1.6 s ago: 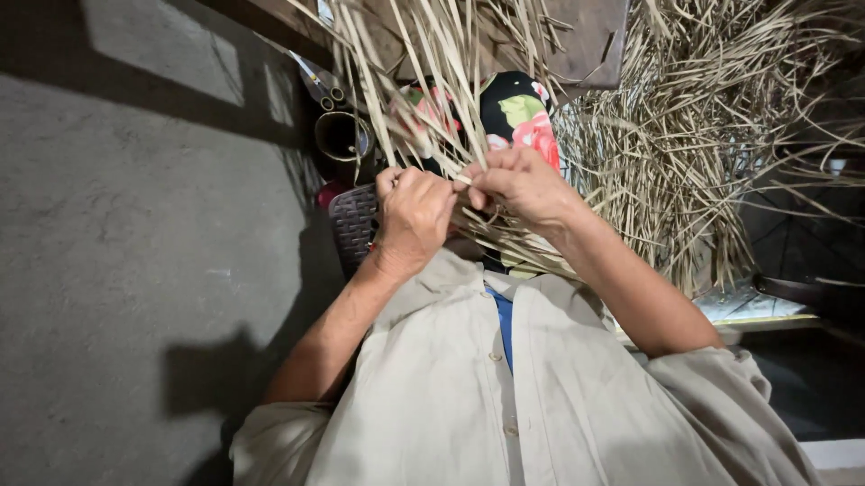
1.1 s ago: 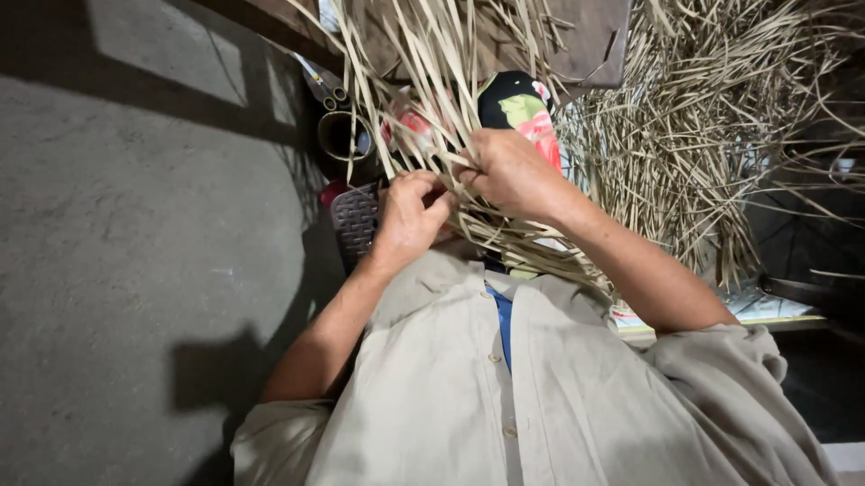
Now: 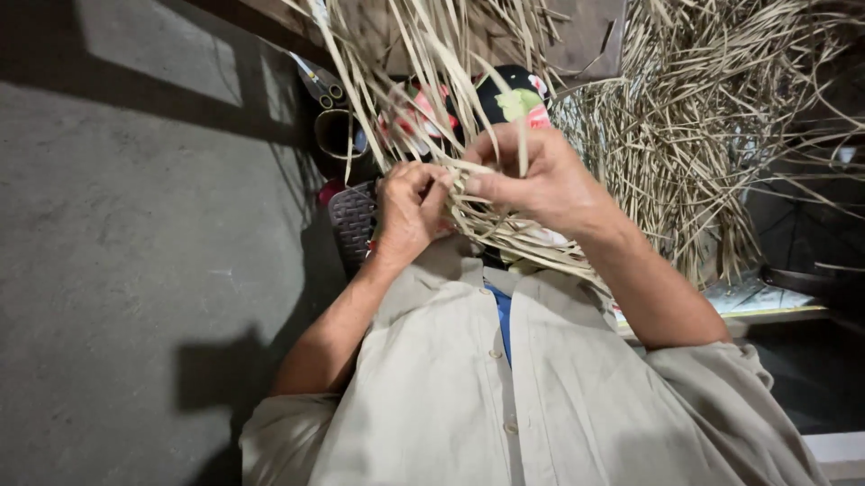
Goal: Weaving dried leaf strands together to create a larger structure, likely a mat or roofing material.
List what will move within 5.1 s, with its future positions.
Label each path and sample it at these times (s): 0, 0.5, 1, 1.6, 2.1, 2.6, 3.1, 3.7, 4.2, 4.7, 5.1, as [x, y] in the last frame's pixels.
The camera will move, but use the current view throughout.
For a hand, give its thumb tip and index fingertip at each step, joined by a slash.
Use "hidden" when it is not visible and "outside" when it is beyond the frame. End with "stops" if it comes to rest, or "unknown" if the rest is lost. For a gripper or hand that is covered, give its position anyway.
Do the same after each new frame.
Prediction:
left hand: [450, 179]/[447, 184] [449, 173]/[443, 193] [455, 183]/[443, 199] [449, 180]/[436, 192] [441, 175]/[437, 187] [451, 174]/[449, 184] [456, 176]/[450, 191] [459, 180]/[444, 195] [456, 184]/[445, 188] [463, 182]/[453, 186] [478, 177]/[468, 174]
right hand: [465, 191]/[469, 166] [462, 201]/[466, 193] [461, 180]/[455, 179] [458, 171]/[469, 160] [449, 191]/[450, 177] [474, 190]/[486, 179] [474, 181]/[476, 186] [457, 183]/[457, 180] [466, 220]/[475, 203] [467, 192]/[493, 169] [472, 195]/[459, 185]

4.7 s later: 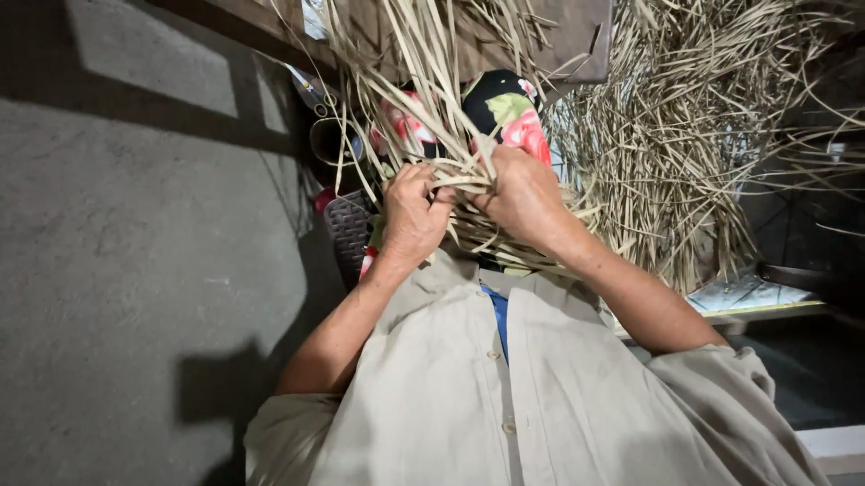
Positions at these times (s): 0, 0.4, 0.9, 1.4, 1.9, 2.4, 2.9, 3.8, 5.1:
woven dried leaf piece: [457, 193] [455, 196] [461, 196] [449, 204] [454, 198] [455, 196] [444, 198] [451, 197] [479, 156]
left hand: [454, 186]/[444, 191] [468, 180]/[458, 178] [451, 186]/[450, 180] [453, 175]/[455, 188] [469, 187]/[457, 188] [457, 174]/[451, 175] [411, 113]/[407, 117] [442, 167]/[423, 160] [379, 145]/[400, 153]
right hand: [458, 195]/[483, 171] [462, 198]/[449, 189] [485, 165]/[489, 169] [474, 231]/[471, 232] [465, 194]/[472, 188] [479, 207]/[474, 180] [490, 223]/[489, 208] [478, 213]/[476, 209] outside

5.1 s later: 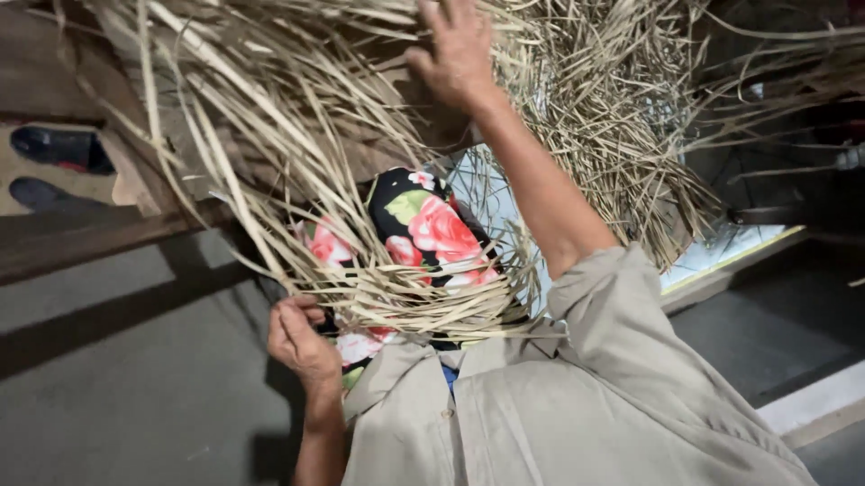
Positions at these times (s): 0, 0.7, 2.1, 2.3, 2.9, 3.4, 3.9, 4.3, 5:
single dried leaf strand: hidden hidden [440, 51] [426, 64] [394, 77] [361, 110] [469, 128] [322, 269] [205, 302]
left hand: [285, 310]/[311, 303] [277, 297]/[309, 293] [254, 309]/[288, 303] [256, 311]/[293, 305] [229, 322]/[269, 312] [218, 330]/[256, 319] [247, 329]/[265, 325] [411, 348]/[396, 332] [309, 384]/[366, 326]
right hand: [410, 55]/outside [431, 98]/[424, 84] [504, 96]/[499, 93] [474, 116]/[478, 118] [455, 127]/[459, 89] [426, 184]/[405, 178] [588, 205]/[586, 206] [416, 321]/[410, 317] [430, 290]/[415, 295]

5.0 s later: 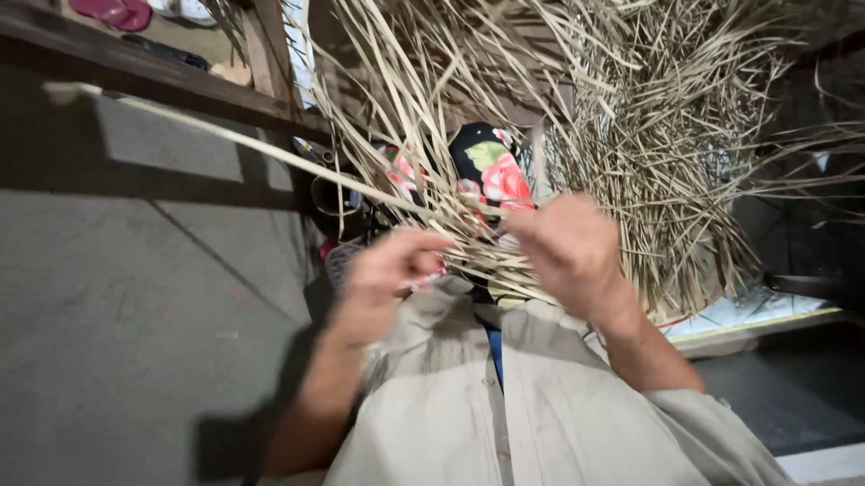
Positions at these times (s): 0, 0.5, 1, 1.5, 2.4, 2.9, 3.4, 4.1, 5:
woven dried leaf piece: [459, 232] [441, 233] [444, 227] [452, 211] [455, 233] [440, 227] [421, 237] [422, 234] [432, 226]
single dried leaf strand: [318, 169] [371, 206] [443, 222] [362, 163] hidden hidden hidden hidden hidden
left hand: [397, 266]/[448, 244] [298, 93]/[312, 97] [297, 76]/[307, 94] [481, 239]/[481, 220] [435, 232]/[432, 235] [429, 227]/[424, 233] [412, 233]/[410, 241] [404, 227]/[400, 221] [418, 226]/[423, 230]
right hand: [518, 230]/[507, 226] [564, 381]/[561, 379] [629, 333]/[618, 328] [503, 256]/[497, 251] [581, 119]/[567, 112] [452, 253]/[448, 241] [407, 235]/[409, 224] [410, 220]/[399, 219] [436, 240]/[455, 242]

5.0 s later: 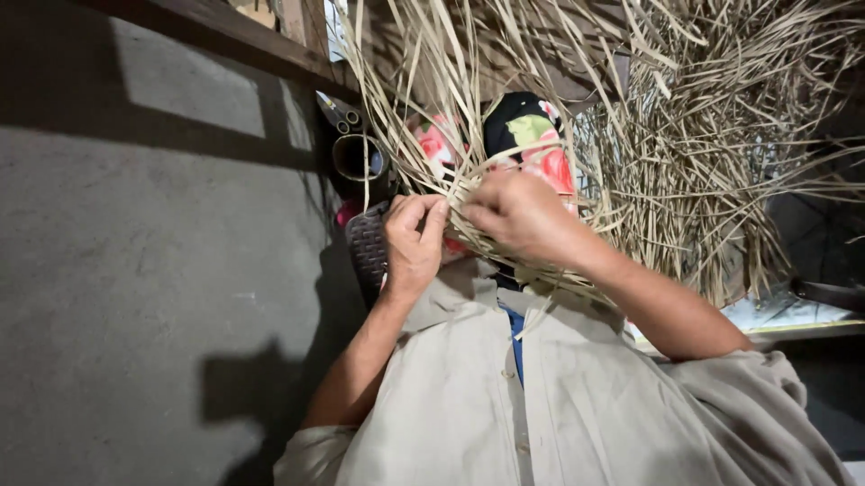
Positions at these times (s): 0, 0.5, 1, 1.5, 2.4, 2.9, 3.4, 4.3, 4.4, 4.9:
woven dried leaf piece: [457, 203] [457, 209] [460, 215] [460, 220] [457, 217] [459, 211] [463, 223] [465, 218] stops
right hand: [464, 218]/[482, 223] [465, 191]/[460, 195] [454, 194]/[448, 196] [456, 219]/[450, 202] [460, 242]/[443, 219] [467, 231]/[481, 224] [448, 211]/[445, 211] [469, 230]/[460, 217] [481, 218]/[475, 201] [481, 231]/[487, 228]

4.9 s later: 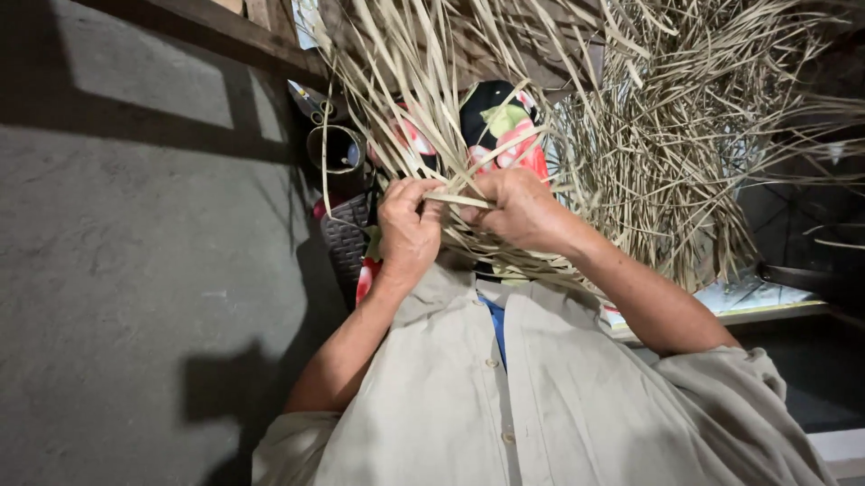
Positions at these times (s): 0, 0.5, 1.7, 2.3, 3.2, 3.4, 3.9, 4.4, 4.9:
woven dried leaf piece: [454, 205] [462, 213] [466, 219] [460, 220] [443, 206] [444, 204] [455, 202] [461, 190] [524, 133]
left hand: [438, 200]/[443, 191] [441, 198]/[441, 212] [457, 190]/[440, 205] [453, 182]/[445, 196] [311, 78]/[328, 100] [330, 156]/[344, 168] [436, 163]/[420, 182] [390, 164]/[405, 174] [525, 165]/[500, 118]
right hand: [466, 223]/[472, 220] [477, 176]/[470, 176] [472, 291]/[470, 283] [470, 299]/[447, 266] [486, 226]/[487, 207] [486, 225]/[482, 194] [556, 209]/[562, 217] [631, 71]/[630, 71] outside

